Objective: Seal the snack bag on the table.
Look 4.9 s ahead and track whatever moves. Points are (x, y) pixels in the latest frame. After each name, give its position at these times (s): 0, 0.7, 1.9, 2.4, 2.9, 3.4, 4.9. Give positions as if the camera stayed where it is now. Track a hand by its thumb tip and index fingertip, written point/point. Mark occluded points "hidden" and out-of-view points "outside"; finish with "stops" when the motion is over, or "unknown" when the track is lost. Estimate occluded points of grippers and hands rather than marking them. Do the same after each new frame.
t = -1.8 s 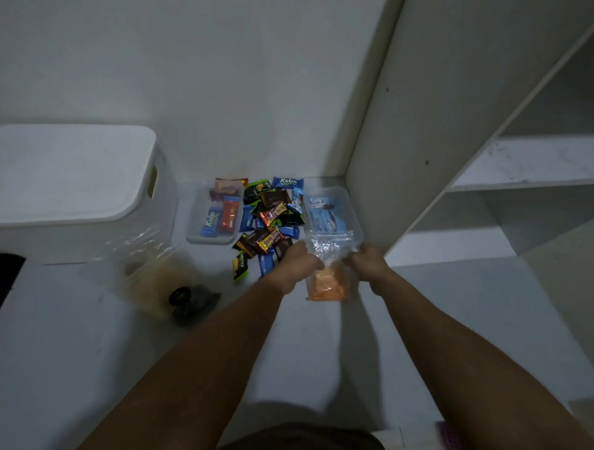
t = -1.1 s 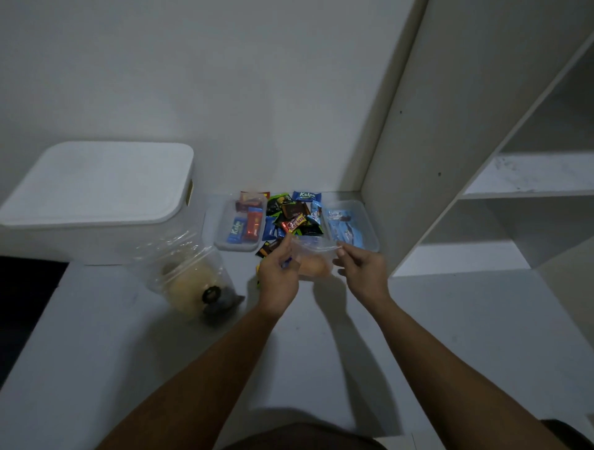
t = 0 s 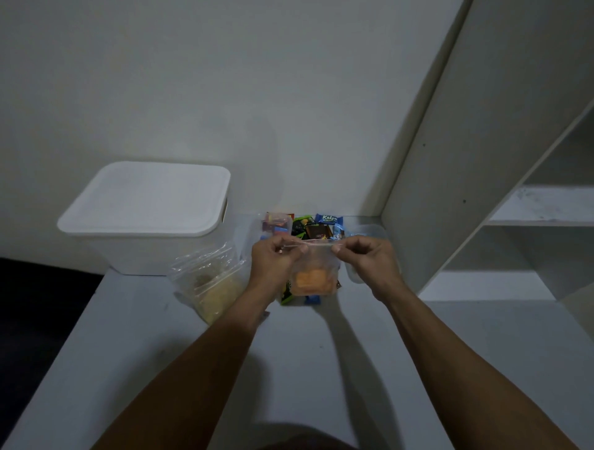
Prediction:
zip bag of orange snacks: (314, 272) (309, 273) (311, 276) (304, 280) (305, 275) (305, 280) (277, 307)
left hand: (305, 246)/(303, 241) (312, 246)/(310, 238) (309, 252)/(310, 247) (298, 252)/(302, 248) (283, 245)/(277, 241) (292, 253)/(293, 254) (262, 307)/(264, 306)
right hand: (333, 249)/(333, 248) (333, 248)/(333, 246) (321, 253)/(324, 254) (322, 257)/(322, 256) (321, 253)/(322, 250) (318, 260)/(319, 254) (283, 272)/(286, 277)

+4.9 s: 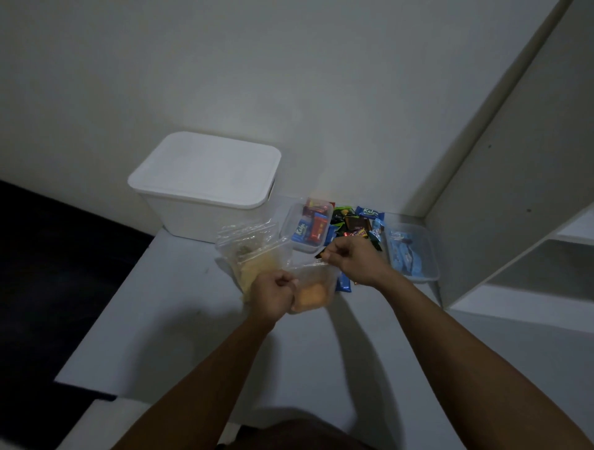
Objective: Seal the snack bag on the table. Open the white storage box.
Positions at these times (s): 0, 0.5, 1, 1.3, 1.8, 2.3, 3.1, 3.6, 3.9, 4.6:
zip bag of orange snacks: (311, 288) (288, 298) stops
white storage box lid: (208, 168) (208, 168) (208, 168) (208, 168) (208, 168) (211, 167) (199, 158) (198, 150) (192, 139) (134, 233)
left hand: (299, 284)/(301, 283) (276, 291)/(273, 298) (272, 238)/(273, 232) (274, 217)/(275, 214) (219, 183)/(222, 184) (160, 176)/(150, 171) (130, 168)/(123, 169) (125, 154)/(119, 154) (115, 135)/(104, 129) (45, 224)/(41, 248)
right hand: (324, 255)/(325, 260) (300, 265)/(298, 261) (317, 244)/(309, 241) (321, 224)/(316, 223) (277, 197)/(274, 191) (258, 193)/(270, 189) (249, 171)/(256, 173) (251, 158)/(259, 161) (251, 174)/(253, 171) (176, 243)/(190, 241)

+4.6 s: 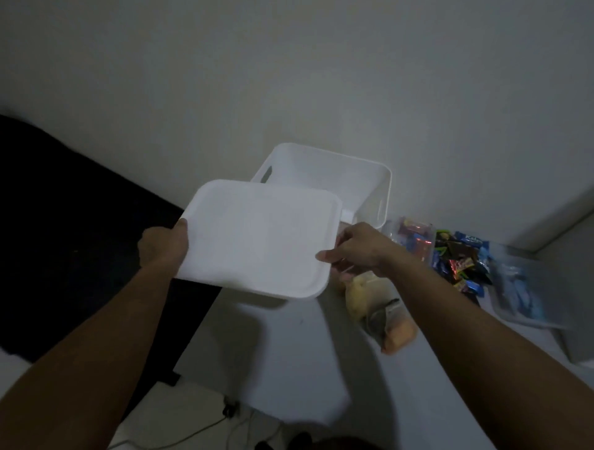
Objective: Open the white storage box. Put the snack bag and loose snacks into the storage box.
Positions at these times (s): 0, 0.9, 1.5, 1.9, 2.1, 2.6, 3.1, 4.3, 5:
zip bag of orange snacks: (400, 329) (400, 329) (400, 329) (400, 329) (405, 331) (470, 230) (376, 178) (388, 199) (388, 199)
white storage box lid: (257, 238) (266, 329) (276, 327) stops
zip bag of dark cookies: (378, 318) (378, 318) (378, 318) (378, 318) (380, 316) (392, 245) (335, 187) (348, 212) (348, 212)
zip bag of yellow chips: (366, 295) (366, 295) (366, 295) (366, 295) (366, 295) (366, 295) (366, 295) (366, 295) (406, 259)
zip bag of tan biscuits: (346, 276) (346, 276) (346, 276) (346, 276) (346, 276) (346, 276) (346, 276) (346, 276) (345, 259)
left hand: (184, 221)/(173, 242) (216, 324)/(197, 318) (325, 279)/(327, 276) (379, 287)/(373, 274) (389, 289)/(385, 280) (397, 187)/(394, 190) (346, 150)/(346, 151) (341, 199)/(339, 209) (359, 223)/(361, 227)
right hand: (320, 258)/(330, 256) (320, 367)/(334, 364) (375, 284)/(377, 273) (418, 298)/(408, 279) (425, 304)/(417, 293) (498, 200)/(504, 199) (391, 152)/(386, 144) (389, 247)/(383, 235) (448, 218)/(448, 218)

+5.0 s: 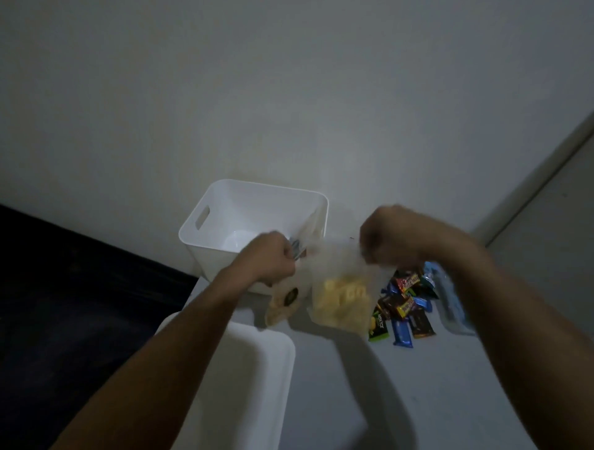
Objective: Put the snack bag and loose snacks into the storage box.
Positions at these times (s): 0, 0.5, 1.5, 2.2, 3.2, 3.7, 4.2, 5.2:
zip bag of yellow chips: (343, 294) (309, 213) (301, 259) (306, 249) (302, 254) stops
zip bag of tan biscuits: (285, 300) (272, 224) (278, 266) (279, 261) hidden hidden hidden hidden
clear container of light blue packets: (452, 302) (452, 302) (452, 302) (452, 302) (471, 298) (448, 280) (361, 262) (377, 207)
clear container of red and blue packets: (358, 267) (358, 267) (358, 267) (358, 267) (358, 267) (358, 267) (358, 267) (376, 239)
left hand: (288, 266)/(291, 270) (268, 196)/(268, 200) (286, 249)/(292, 249) (293, 246)/(290, 248) (455, 305)/(452, 307) (434, 276)/(431, 276) (345, 261)/(340, 256) (367, 201)/(363, 208)
right hand: (368, 256)/(367, 256) (334, 181)/(332, 182) (308, 239)/(314, 235) (316, 230)/(327, 226) (488, 308)/(501, 312) (477, 288)/(476, 296) (383, 275)/(384, 278) (400, 212)/(398, 220)

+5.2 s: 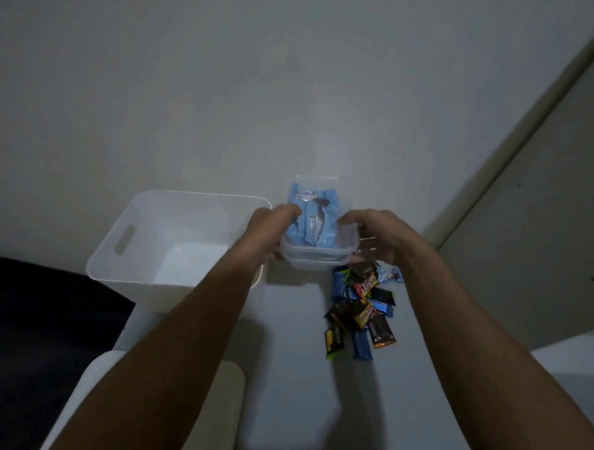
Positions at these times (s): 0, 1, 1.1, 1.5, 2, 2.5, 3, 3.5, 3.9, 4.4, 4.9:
clear container of light blue packets: (317, 216) (174, 258) (178, 260) (167, 261) stops
clear container of red and blue packets: (317, 254) (216, 276) (208, 278) (178, 284) (188, 270) stops
handful of assorted wrapped snacks: (358, 317) (358, 317) (358, 317) (358, 317) (358, 317) (358, 317) (360, 314) (363, 318) (364, 310) (315, 227) (219, 237)
left hand: (301, 214)/(299, 220) (159, 259)/(157, 261) (158, 257)/(153, 263) (120, 226)/(122, 216) (159, 229)/(142, 210) (316, 271)/(314, 252) (370, 364)/(342, 305) (351, 342)/(346, 316) (344, 329)/(345, 314) (292, 247)/(294, 228) (193, 256)/(194, 248)
right hand: (339, 224)/(340, 231) (183, 271)/(188, 274) (185, 273)/(188, 274) (175, 271)/(183, 272) (200, 236)/(212, 244) (352, 265)/(352, 268) (367, 350)/(373, 290) (378, 326)/(374, 307) (392, 317)/(379, 306) (335, 232)/(331, 222) (222, 233)/(222, 227)

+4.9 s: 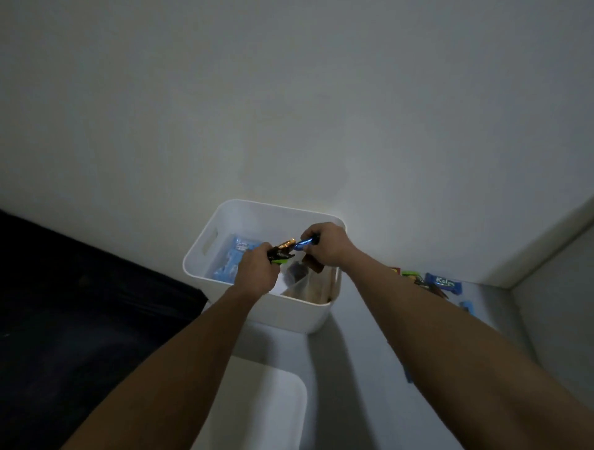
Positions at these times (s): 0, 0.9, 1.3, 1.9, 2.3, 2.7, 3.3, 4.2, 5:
handful of assorted wrapped snacks: (293, 249) (283, 279) (283, 279) (283, 279) (283, 279) (283, 279) (283, 279) hidden hidden
handful of blue and red wrapped snacks: (418, 358) (418, 358) (423, 356) (415, 324) (409, 318) (383, 249) (277, 262) (284, 288) (284, 288)
handful of brown, red and light blue snacks: (435, 306) (435, 306) (435, 306) (434, 305) (444, 299) (422, 234) (301, 249) (289, 266) (289, 266)
bunch of green, brown and blue snacks: hidden hidden hidden hidden (427, 312) (427, 312) (427, 312) (427, 312) (436, 303)
left hand: (275, 264)/(275, 257) (396, 273)/(392, 258) (441, 370)/(404, 316) (422, 337)/(415, 315) (417, 319)/(414, 311) (393, 252)/(387, 243) (292, 241)/(277, 259) (407, 280)/(401, 269) (424, 285)/(392, 268)
right hand: (304, 246)/(303, 240) (425, 278)/(420, 270) (442, 326)/(447, 315) (434, 311)/(434, 296) (449, 305)/(444, 298) (418, 240)/(423, 242) (292, 233)/(297, 241) (443, 290)/(446, 291) (430, 322)/(429, 303)

